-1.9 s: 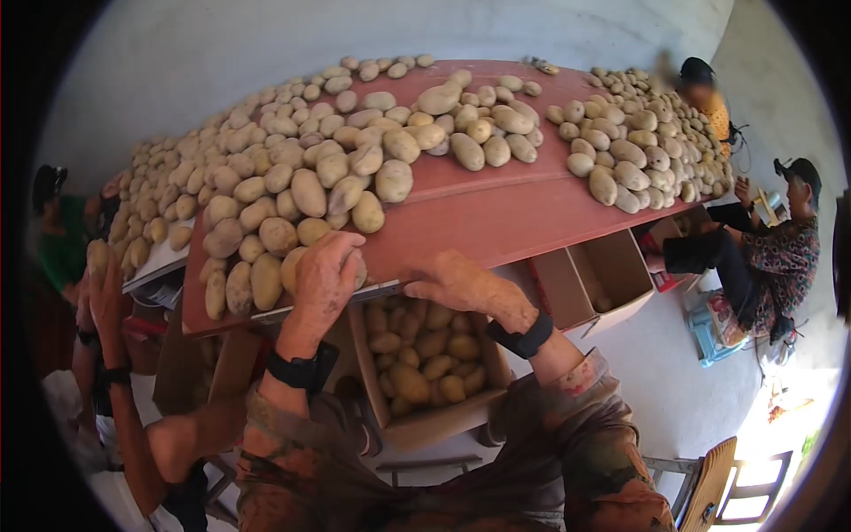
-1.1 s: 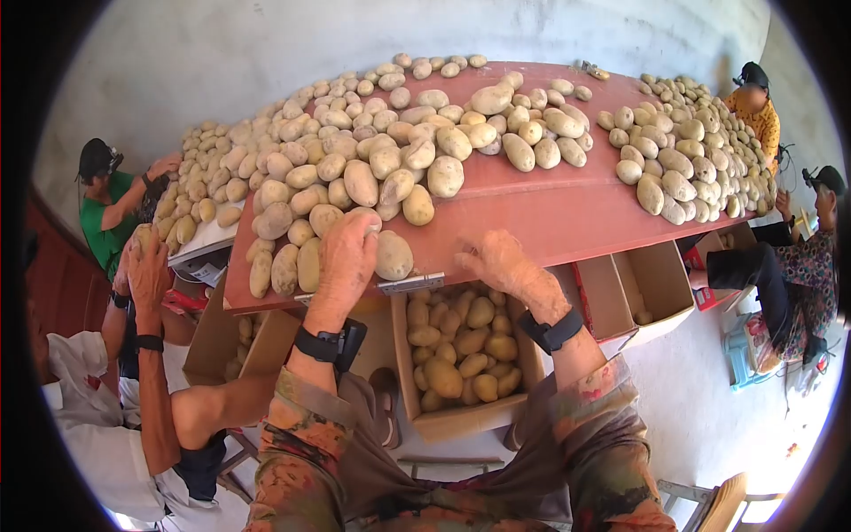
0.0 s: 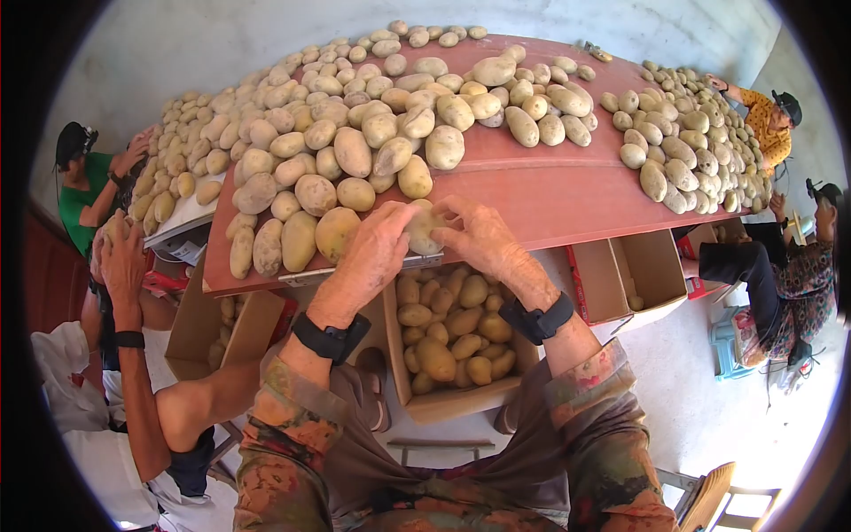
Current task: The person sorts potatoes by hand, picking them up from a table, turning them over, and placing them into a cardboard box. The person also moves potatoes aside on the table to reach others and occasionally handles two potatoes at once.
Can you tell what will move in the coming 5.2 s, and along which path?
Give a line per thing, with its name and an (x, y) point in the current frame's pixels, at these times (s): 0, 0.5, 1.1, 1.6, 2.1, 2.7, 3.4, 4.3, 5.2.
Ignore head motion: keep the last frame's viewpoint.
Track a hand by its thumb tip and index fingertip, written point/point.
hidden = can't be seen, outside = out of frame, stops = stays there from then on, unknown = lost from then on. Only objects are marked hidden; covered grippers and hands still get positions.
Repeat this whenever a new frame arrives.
round greyish potato: (424, 229) (436, 229) (458, 273) (467, 332) hidden hidden hidden hidden hidden
left hand: (403, 237)/(415, 206) (413, 231)/(413, 204) (429, 235)/(442, 219) (418, 226)/(423, 219) (437, 243)/(443, 236) (444, 247)/(450, 240) (449, 251)/(455, 242) (433, 260)/(434, 251) (408, 240)/(413, 233)
right hand: (437, 234)/(439, 212) (435, 217)/(442, 200) (429, 280)/(430, 243) (449, 354)/(449, 310) (468, 322)/(468, 297) (474, 321)/(473, 295) (470, 254)/(472, 240) (438, 221)/(438, 201) (428, 204)/(427, 177)

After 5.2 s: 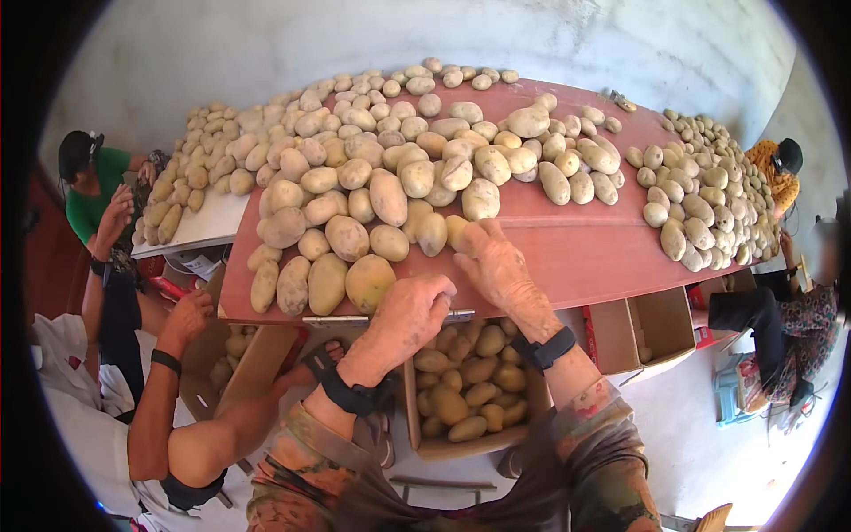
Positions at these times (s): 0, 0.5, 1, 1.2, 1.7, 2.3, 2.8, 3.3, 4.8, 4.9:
small oval yellowish potato: (459, 233) (466, 238) (474, 243) (477, 242) (496, 303) (501, 353) (508, 349) hidden hidden hidden
oblong tan potato: (432, 233) (427, 262) (435, 286) (429, 284) (433, 303) (445, 318) (469, 365) (476, 400) hidden hidden
left hand: (444, 299)/(449, 291) (426, 265)/(436, 241) (447, 301)/(454, 271) (449, 295)/(450, 267) (454, 299)/(452, 292) (469, 318)/(466, 312) (485, 377)/(484, 358) (486, 418)/(491, 395) (387, 309)/(377, 262) (389, 305)/(379, 258)
right hand: (463, 261)/(464, 234) (459, 267)/(454, 246) (482, 270)/(484, 250) (483, 265)/(484, 240) (495, 284)/(492, 292) (493, 355)/(496, 344) (513, 354)/(511, 336) (528, 356)/(529, 338) (475, 298)/(482, 295) (475, 300)/(483, 297)

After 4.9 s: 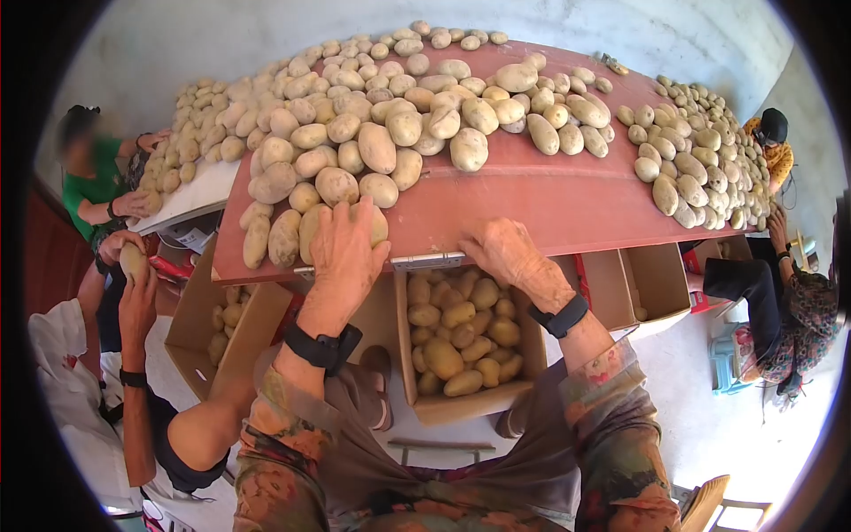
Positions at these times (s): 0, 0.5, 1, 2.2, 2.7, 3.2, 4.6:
large round yellow potato: (368, 226) (382, 229) (457, 221) (514, 312) (512, 355) stops
left hand: (378, 249)/(368, 202) (394, 252)/(390, 207) (473, 252)/(462, 197) (425, 214)/(431, 202) (441, 229)/(441, 215) (452, 233)/(453, 219) (461, 237)/(463, 225)
right hand: (465, 243)/(473, 241) (474, 244)/(479, 243) (468, 224)/(462, 199) (506, 327)/(503, 301) (489, 324)/(485, 305) (488, 243)/(487, 225) (446, 156)/(431, 108)

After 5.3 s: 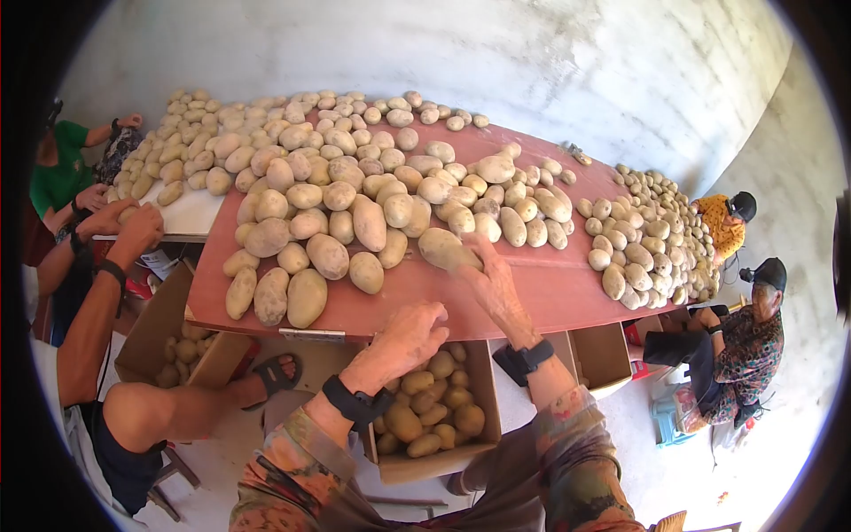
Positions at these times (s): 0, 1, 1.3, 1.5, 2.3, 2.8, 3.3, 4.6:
pale spotted potato: (464, 261) (475, 386) hidden hidden hidden hidden hidden hidden
large oval pale potato: (440, 247) (449, 249) (449, 249) (449, 249) (448, 248) (450, 253) (440, 273) (477, 378)
left hand: (443, 331)/(440, 318) (440, 313)/(436, 295) (444, 315)/(440, 297) (447, 311)/(442, 291) (433, 295)/(423, 267) (433, 292)/(422, 262) (441, 294)/(423, 258) (449, 323)/(454, 315)
right hand: (462, 265)/(460, 244) (473, 379)/(473, 376) (473, 321)/(470, 316) (468, 281)/(470, 266) (443, 273)/(443, 251) (445, 273)/(448, 244) (441, 276)/(445, 251) (485, 403)/(464, 368)

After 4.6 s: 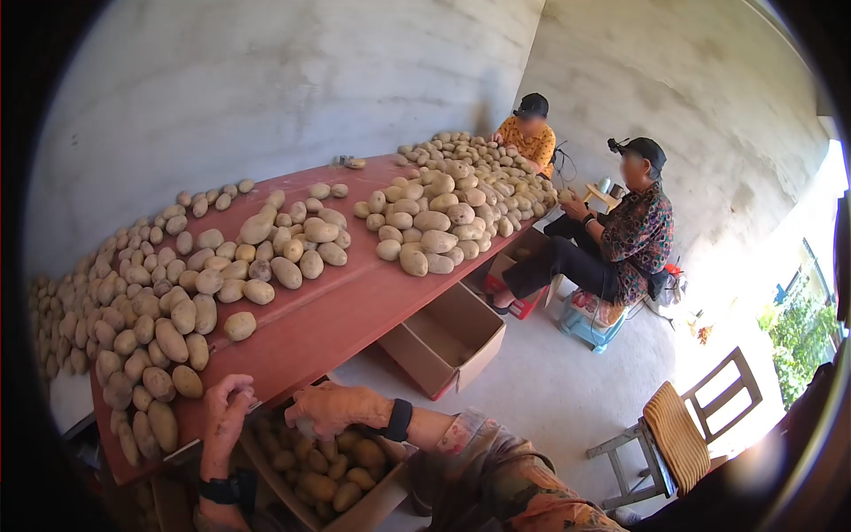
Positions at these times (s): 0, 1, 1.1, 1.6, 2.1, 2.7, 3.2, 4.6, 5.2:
small oblong pale potato: (239, 326) (239, 326) (239, 326) (239, 326) (237, 324) (234, 303) (231, 290) stops
left hand: (246, 392)/(251, 383) (263, 390)/(264, 380) (266, 393)/(267, 383) (258, 399)/(257, 388) (257, 411)/(259, 401) (254, 412)/(257, 403) (250, 411)/(252, 399) (242, 393)/(239, 383) (191, 335)/(182, 307)
right hand: (329, 441)/(295, 421) (301, 356)/(298, 346) (304, 365)/(301, 354) (283, 367)/(280, 353) (245, 358)/(230, 329) (242, 341)/(240, 328) (247, 353)/(244, 338) (307, 400)/(296, 383) (303, 384)/(299, 374)

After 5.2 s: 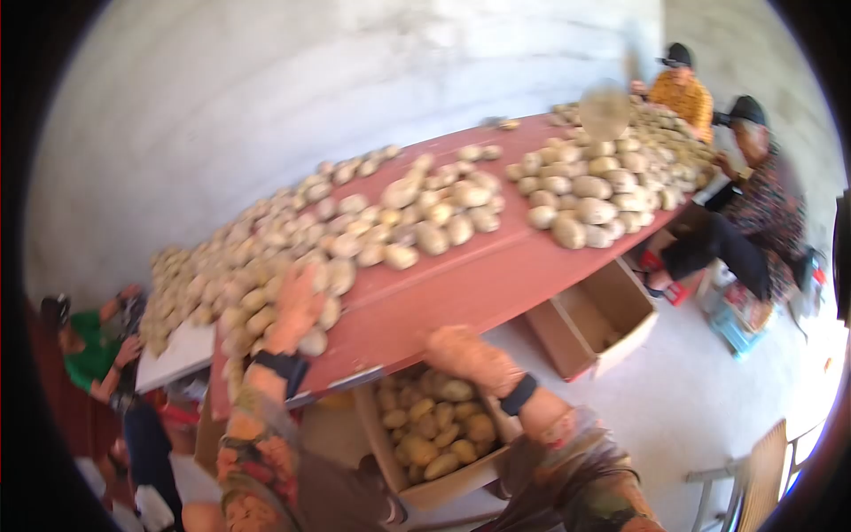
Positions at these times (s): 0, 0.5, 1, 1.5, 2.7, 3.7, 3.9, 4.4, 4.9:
oval beige potato: (316, 270) (316, 263) (417, 384) hidden hidden hidden hidden hidden hidden
left hand: (320, 298)/(312, 271) (323, 296)/(324, 273) (397, 378)/(409, 368) (386, 467)/(400, 466) unknown
right hand: (429, 354)/(426, 344) (436, 345)/(431, 340) (443, 326)/(443, 322) (405, 480)/(393, 469) outside (401, 499)/(394, 491) (420, 390)/(417, 383) (521, 297)/(503, 284) (514, 310)/(475, 294)

